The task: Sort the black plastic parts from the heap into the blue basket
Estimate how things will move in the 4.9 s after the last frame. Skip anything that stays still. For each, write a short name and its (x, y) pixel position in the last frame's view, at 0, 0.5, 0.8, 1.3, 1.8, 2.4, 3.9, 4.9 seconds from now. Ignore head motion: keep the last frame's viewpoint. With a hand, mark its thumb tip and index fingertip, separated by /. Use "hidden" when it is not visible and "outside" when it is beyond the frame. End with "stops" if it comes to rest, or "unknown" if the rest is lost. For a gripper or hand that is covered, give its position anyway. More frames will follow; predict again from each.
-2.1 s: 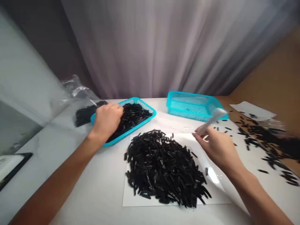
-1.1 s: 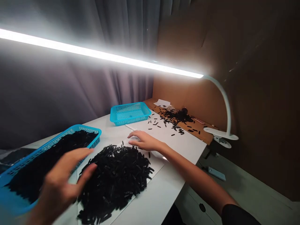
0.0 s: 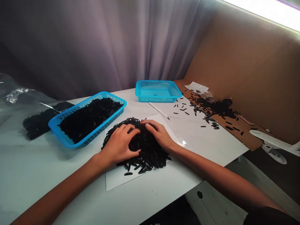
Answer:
handful of black plastic parts: (135, 139) (133, 127) (142, 118) (147, 126) (148, 124) (150, 124) (152, 123) (153, 122)
left hand: (137, 148)/(140, 134) (138, 133)/(139, 130) (147, 123)/(149, 118) (140, 119)/(147, 115) (141, 117)/(139, 105) (141, 115)/(141, 104) (144, 115)/(139, 103) (144, 114)/(138, 104)
right hand: (145, 125)/(140, 124) (149, 109)/(143, 112) (143, 114)/(137, 116) (145, 115)/(142, 114) (145, 111)/(140, 114) (141, 118)/(142, 120) (145, 114)/(144, 117) (146, 113)/(145, 116)

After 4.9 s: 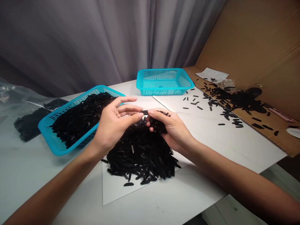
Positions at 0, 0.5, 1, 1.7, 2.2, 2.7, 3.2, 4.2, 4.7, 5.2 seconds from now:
small black plastic part: (145, 112) (146, 112) (146, 111) (147, 111) (146, 112) (146, 113) (118, 99) hidden hidden hidden
left hand: (146, 114)/(138, 99) (147, 114)/(145, 109) (142, 120)/(148, 117) (142, 118)/(149, 115) (147, 114)/(145, 110) (144, 113)/(146, 111) (119, 99)/(119, 96) (141, 115)/(142, 117) (142, 114)/(142, 119) (144, 117)/(143, 116)

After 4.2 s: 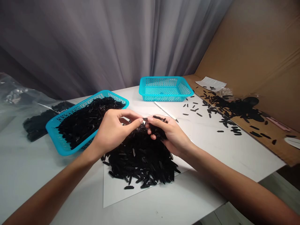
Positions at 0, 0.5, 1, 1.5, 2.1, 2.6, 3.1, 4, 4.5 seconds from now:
small black plastic part: hidden hidden hidden hidden hidden hidden (144, 123) (147, 118) (135, 108)
left hand: (144, 119)/(145, 121) (145, 119)/(145, 124) (146, 122)/(146, 121) (144, 122)/(145, 122) (147, 132)/(148, 130) (146, 131)/(148, 134) (140, 123)/(140, 128) (143, 119)/(142, 120) (129, 111)/(129, 111)
right hand: (148, 118)/(148, 124) (148, 118)/(148, 125) (149, 121)/(147, 121) (147, 121)/(145, 123) (146, 117)/(144, 130) (146, 119)/(146, 130) (146, 121)/(147, 126) (149, 117)/(151, 124) (150, 116)/(149, 123)

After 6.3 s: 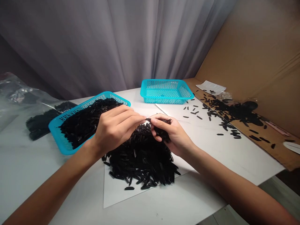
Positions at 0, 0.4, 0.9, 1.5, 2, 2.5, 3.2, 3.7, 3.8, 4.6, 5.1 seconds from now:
left hand: (141, 122)/(146, 121) (141, 122)/(144, 121) (142, 119)/(143, 122) (147, 117)/(146, 129) (119, 102)/(116, 99) (146, 122)/(147, 121) (145, 119)/(144, 120) (145, 120)/(145, 120) (143, 121)/(146, 119) (148, 126)/(150, 121) (144, 120)/(144, 119)

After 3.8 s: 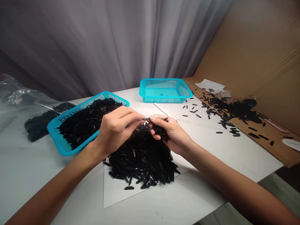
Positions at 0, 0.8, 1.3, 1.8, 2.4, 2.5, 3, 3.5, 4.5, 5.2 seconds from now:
handful of black plastic parts: (160, 131) (159, 132) (160, 131) (161, 131) (160, 131) (160, 131) (159, 130) (155, 136) (157, 133) (158, 133)
left hand: (142, 120)/(144, 119) (147, 126)/(149, 121) (143, 119)/(143, 119) (145, 122)/(146, 121) (143, 120)/(143, 118) (144, 121)/(144, 118) (115, 104)/(112, 98) (150, 134)/(151, 134) (147, 123)/(145, 120) (147, 122)/(142, 115)
right hand: (149, 117)/(151, 125) (147, 123)/(147, 124) (150, 117)/(150, 123) (150, 118)/(151, 124) (148, 118)/(150, 125) (149, 118)/(150, 125) (151, 113)/(146, 117) (146, 118)/(143, 134) (146, 119)/(145, 123) (146, 120)/(146, 125)

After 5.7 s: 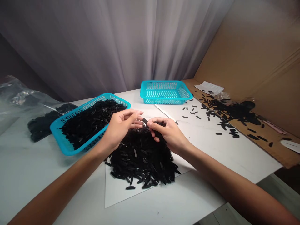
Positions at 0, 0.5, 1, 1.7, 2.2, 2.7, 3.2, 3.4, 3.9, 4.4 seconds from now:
handful of black plastic parts: (160, 134) (160, 131) (160, 132) (159, 130) (160, 133) (164, 133) (165, 131) (165, 131) (166, 132) (166, 133)
small black plastic part: (145, 121) (144, 120) (145, 121) (144, 124) (148, 122) (150, 126) (151, 122) (152, 119) (152, 119) (155, 123)
left hand: (145, 113)/(145, 115) (145, 118)/(143, 119) (142, 111)/(144, 115) (145, 121)/(145, 122) (143, 122)/(149, 122) (148, 135)/(155, 137) (150, 130)/(149, 124) (153, 123)/(149, 120) (153, 121)/(151, 119) (155, 124)/(154, 122)
right hand: (147, 121)/(149, 129) (149, 118)/(147, 123) (146, 124)/(148, 128) (145, 128)/(146, 129) (149, 119)/(148, 129) (149, 123)/(149, 129) (152, 118)/(153, 125) (154, 116)/(153, 121) (153, 117)/(155, 124) (157, 120)/(156, 125)

